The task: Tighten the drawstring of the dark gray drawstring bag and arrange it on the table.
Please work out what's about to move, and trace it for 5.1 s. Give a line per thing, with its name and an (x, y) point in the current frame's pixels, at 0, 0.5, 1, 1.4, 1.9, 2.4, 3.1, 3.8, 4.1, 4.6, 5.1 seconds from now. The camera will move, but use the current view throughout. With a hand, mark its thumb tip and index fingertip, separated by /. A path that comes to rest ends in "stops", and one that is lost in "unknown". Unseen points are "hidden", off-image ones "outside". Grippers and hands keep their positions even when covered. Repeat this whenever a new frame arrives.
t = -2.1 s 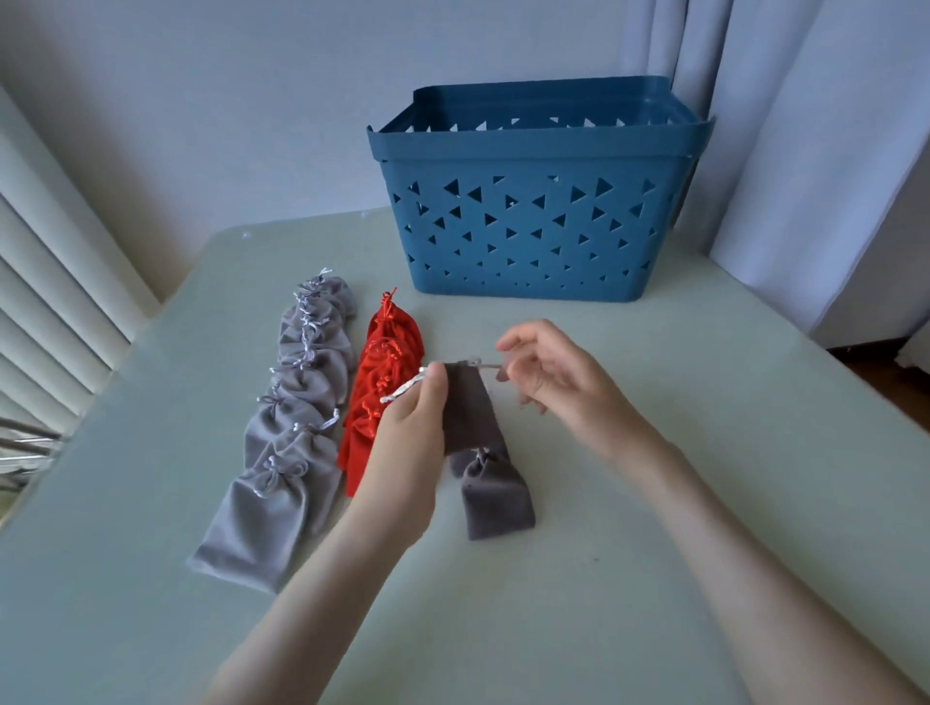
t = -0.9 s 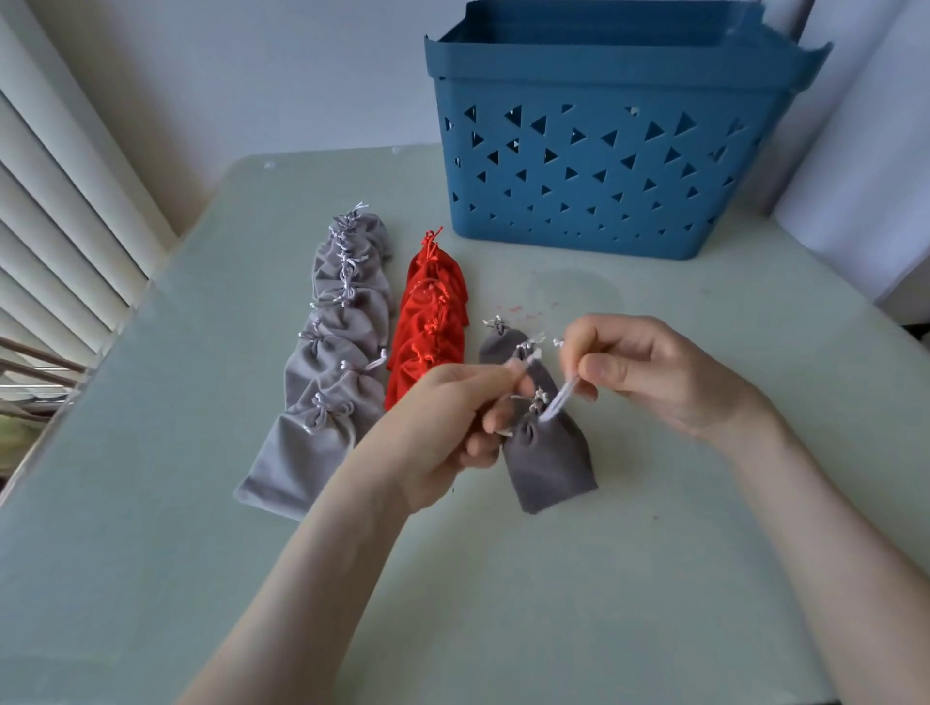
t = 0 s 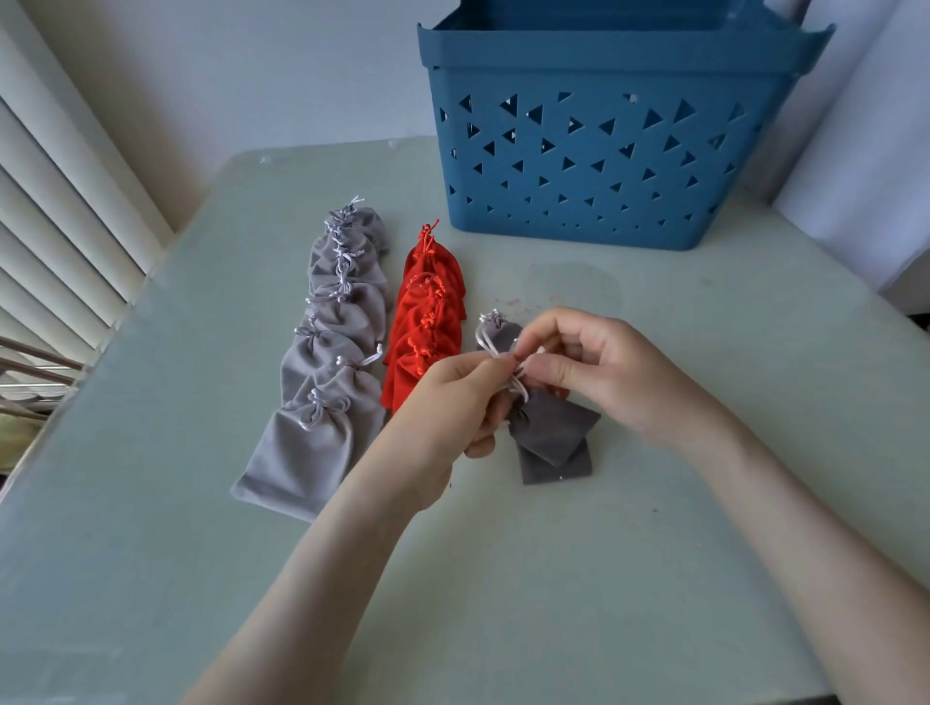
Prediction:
dark gray drawstring bag: (554, 424) (552, 430) (574, 415) (557, 423) (573, 407) (591, 403) (535, 454) (511, 415) (525, 421) (534, 410) (508, 397)
left hand: (511, 359)/(518, 403) (512, 342)/(522, 359) (518, 364)/(514, 369) (509, 347)/(500, 353) (497, 339)/(491, 353) (498, 341)/(505, 351) (527, 341)/(524, 371) (512, 330)/(496, 355) (525, 338)/(523, 365) (538, 345)/(545, 370) (510, 355)/(501, 372)
right hand: (515, 361)/(511, 356) (521, 385)/(499, 367) (531, 364)/(535, 372) (531, 348)/(497, 350) (525, 345)/(516, 371) (543, 342)/(550, 352) (550, 360)/(521, 366) (519, 363)/(528, 366) (517, 354)/(513, 335) (528, 336)/(536, 333) (516, 341)/(532, 366)

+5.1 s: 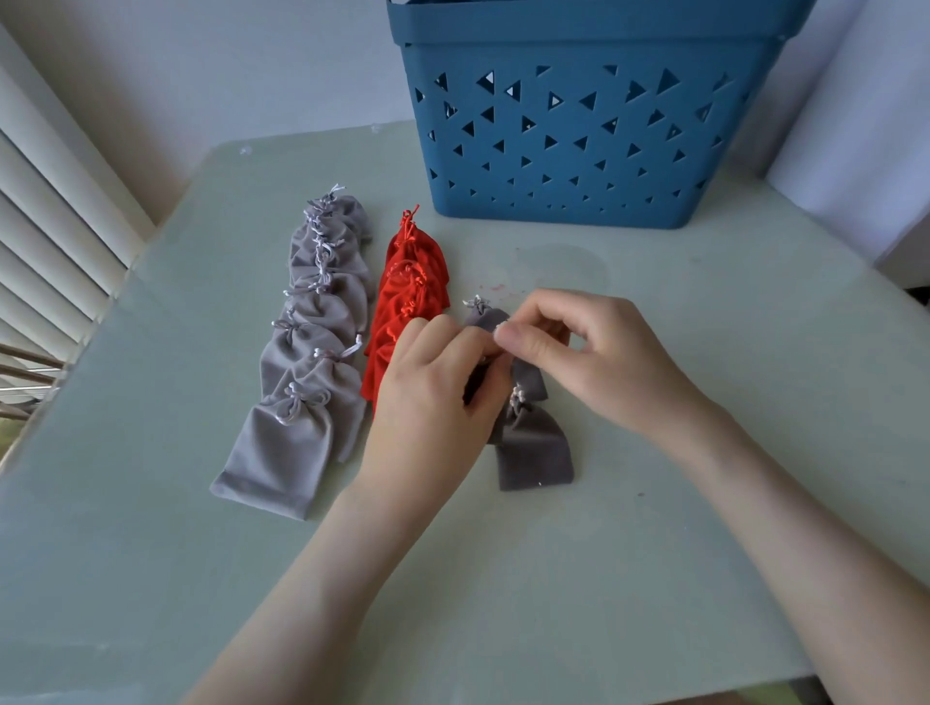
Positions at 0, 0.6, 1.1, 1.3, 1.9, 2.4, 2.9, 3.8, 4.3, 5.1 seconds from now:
dark gray drawstring bag: (487, 385) (498, 392) (517, 407) (518, 387) (505, 381) (528, 384) (502, 403) (510, 402) (491, 383) (500, 417)
left hand: (488, 341)/(479, 360) (479, 325)/(492, 350) (509, 345)/(491, 376) (483, 329)/(485, 353) (476, 321)/(485, 340) (483, 332)/(498, 356) (474, 322)/(470, 298) (494, 345)/(519, 353) (467, 326)/(484, 331) (485, 353)/(503, 365)
right hand: (491, 328)/(510, 353) (500, 324)/(471, 323) (509, 341)/(516, 354) (509, 320)/(524, 348) (496, 326)/(505, 335) (510, 312)/(506, 336) (484, 337)/(487, 338) (494, 333)/(496, 308) (520, 304)/(528, 286) (477, 345)/(490, 258)

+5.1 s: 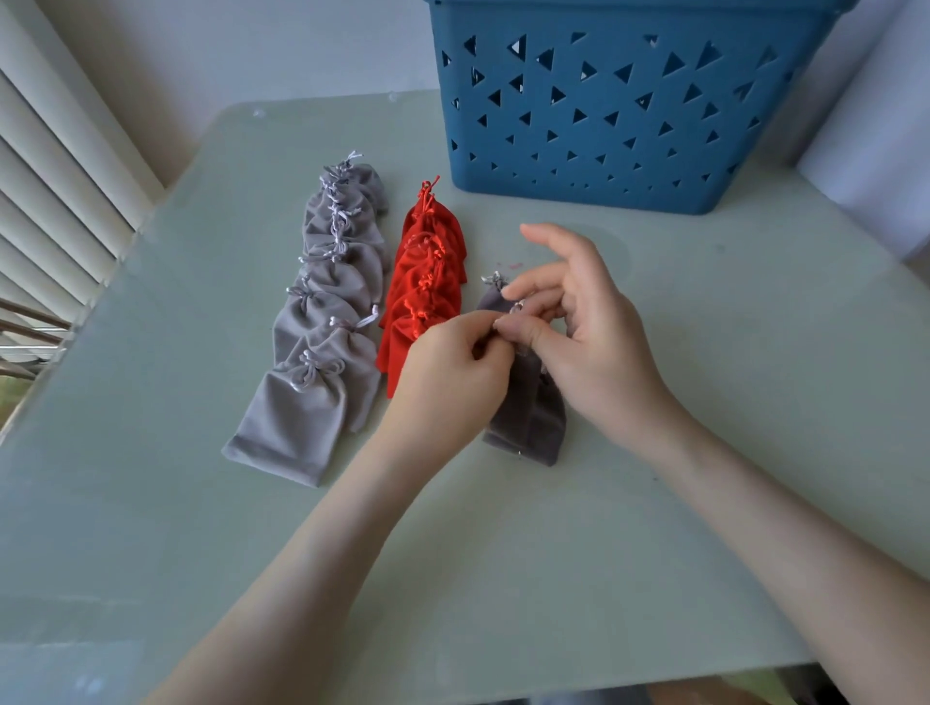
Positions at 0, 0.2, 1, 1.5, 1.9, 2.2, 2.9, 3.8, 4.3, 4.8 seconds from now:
dark gray drawstring bag: (519, 395) (515, 395) (507, 394) (511, 391) (507, 384) (502, 382) (510, 376) (519, 391) (522, 388) (526, 385)
left hand: (507, 330)/(522, 343) (510, 327)/(534, 342) (495, 310)/(509, 355) (492, 303)/(495, 322) (496, 308)/(510, 316) (492, 304)/(506, 307) (511, 307)/(520, 310) (508, 331)/(510, 334) (515, 323)/(507, 325) (511, 328)/(506, 325)
right hand: (499, 321)/(519, 231) (511, 313)/(533, 231) (511, 318)/(509, 320) (511, 311)/(511, 317) (507, 313)/(514, 303) (508, 327)/(509, 339) (537, 329)/(528, 335) (516, 327)/(521, 323) (522, 315)/(515, 292) (516, 324)/(509, 315)

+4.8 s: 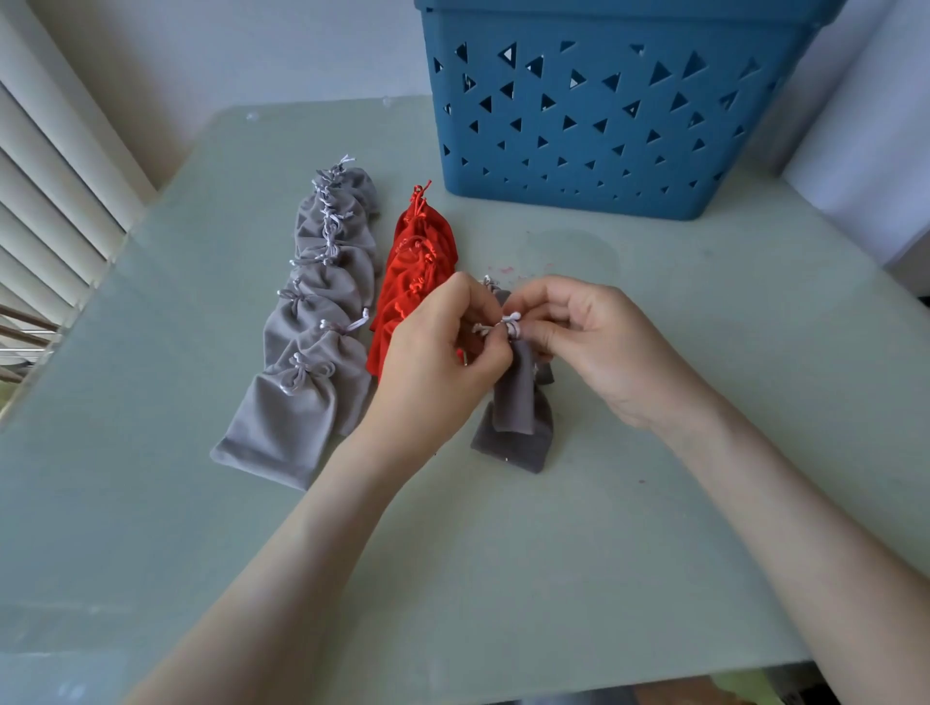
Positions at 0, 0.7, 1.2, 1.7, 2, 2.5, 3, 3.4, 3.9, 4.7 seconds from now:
dark gray drawstring bag: (514, 387) (502, 380) (503, 361) (520, 349) (526, 356) (564, 305) (523, 374) (523, 366) (531, 358) (517, 343)
bunch of dark gray drawstring bags: (536, 403) (536, 403) (536, 403) (536, 403) (536, 403) (518, 367) (503, 350) (513, 346) (520, 346) (518, 332)
left hand: (500, 330)/(495, 327) (488, 326)/(486, 325) (498, 295)/(480, 320) (481, 297)/(473, 320) (493, 297)/(485, 319) (539, 373)/(505, 366) (497, 341)/(497, 332) (498, 330)/(503, 338) (482, 353)/(484, 317) (467, 367)/(461, 310)
right hand: (505, 326)/(498, 317) (500, 324)/(489, 318) (508, 304)/(505, 308) (532, 295)/(535, 303) (509, 332)/(502, 312) (575, 291)/(555, 261) (517, 364)/(513, 325) (517, 349)/(522, 330) (539, 342)/(549, 311) (518, 349)/(528, 311)

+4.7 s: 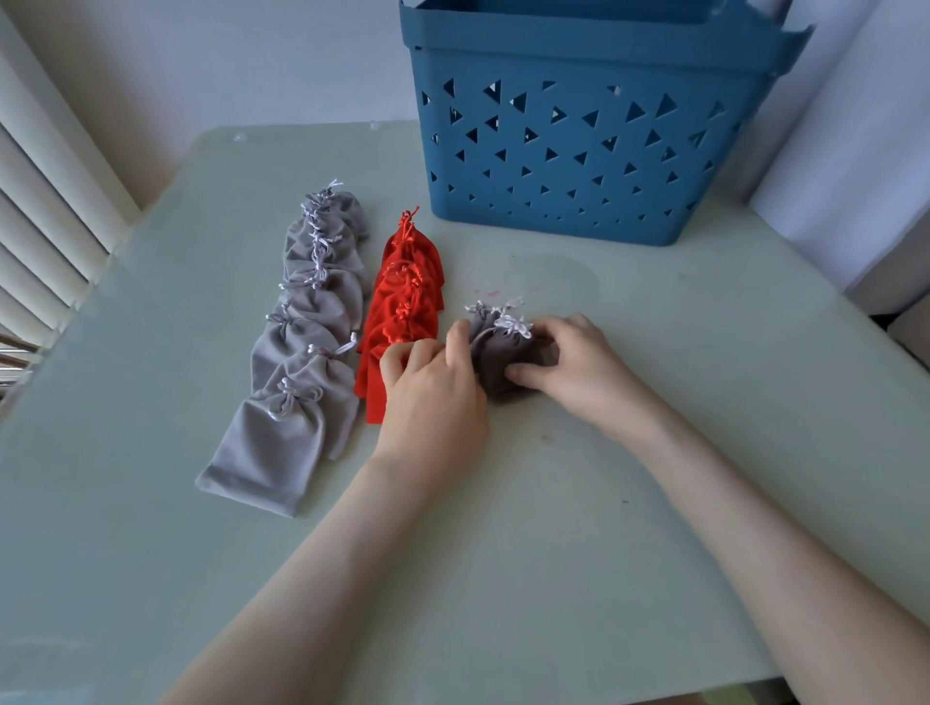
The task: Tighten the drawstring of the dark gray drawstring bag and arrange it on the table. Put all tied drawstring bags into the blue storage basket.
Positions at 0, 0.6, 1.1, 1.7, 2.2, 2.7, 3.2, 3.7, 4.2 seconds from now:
dark gray drawstring bag: (504, 365) (491, 322) (473, 158) outside hidden hidden hidden hidden hidden
bunch of dark gray drawstring bags: (506, 356) (486, 292) (469, 93) outside (511, 39) (489, 187) (489, 131) stops
bunch of red drawstring bags: (401, 308) (401, 308) (401, 308) (401, 308) (401, 308) (401, 308) (401, 308) (401, 308) (417, 324)
left hand: (456, 389)/(449, 333) (516, 333)/(469, 290) (482, 170)/(475, 139) (471, 42)/(486, 45) (418, 57)/(421, 68) (472, 36)/(473, 98) (468, 53)/(466, 101) (380, 335)/(350, 318) (367, 366)/(363, 354)
right hand: (505, 370)/(514, 333) (485, 338)/(487, 294) (480, 199)/(470, 114) outside (530, 85)/(515, 63) (518, 211)/(513, 196) (521, 130)/(527, 120) (493, 150)/(472, 150) (460, 373)/(463, 361)

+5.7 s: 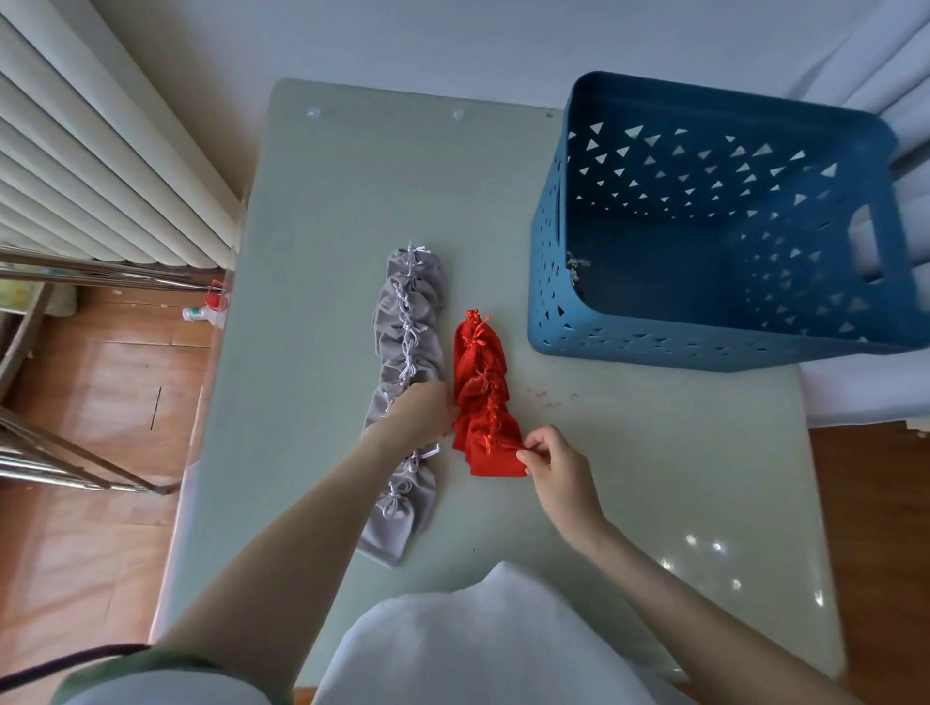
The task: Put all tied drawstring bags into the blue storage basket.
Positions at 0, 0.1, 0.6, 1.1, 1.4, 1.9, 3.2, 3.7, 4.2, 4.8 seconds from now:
bunch of red drawstring bags: (484, 400) (481, 396) (482, 398) (487, 387) (478, 376) (475, 366) (473, 366) (492, 282) (625, 240) (600, 289)
left hand: (448, 406)/(446, 419) (447, 405)/(446, 414) (456, 415)/(452, 415) (454, 397)/(456, 400) (449, 389)/(454, 386) (445, 386)/(449, 378) (451, 374)/(453, 338) (449, 247)/(502, 257) (551, 189)/(548, 181) (593, 203)/(577, 185)
right hand: (523, 455)/(526, 454) (522, 456)/(528, 458) (499, 446)/(503, 425) (515, 424)/(513, 408) (495, 397)/(495, 372) (493, 386)/(495, 360) (502, 376)/(480, 361) (495, 315)/(497, 286) (670, 253)/(631, 237) (619, 303)/(609, 304)

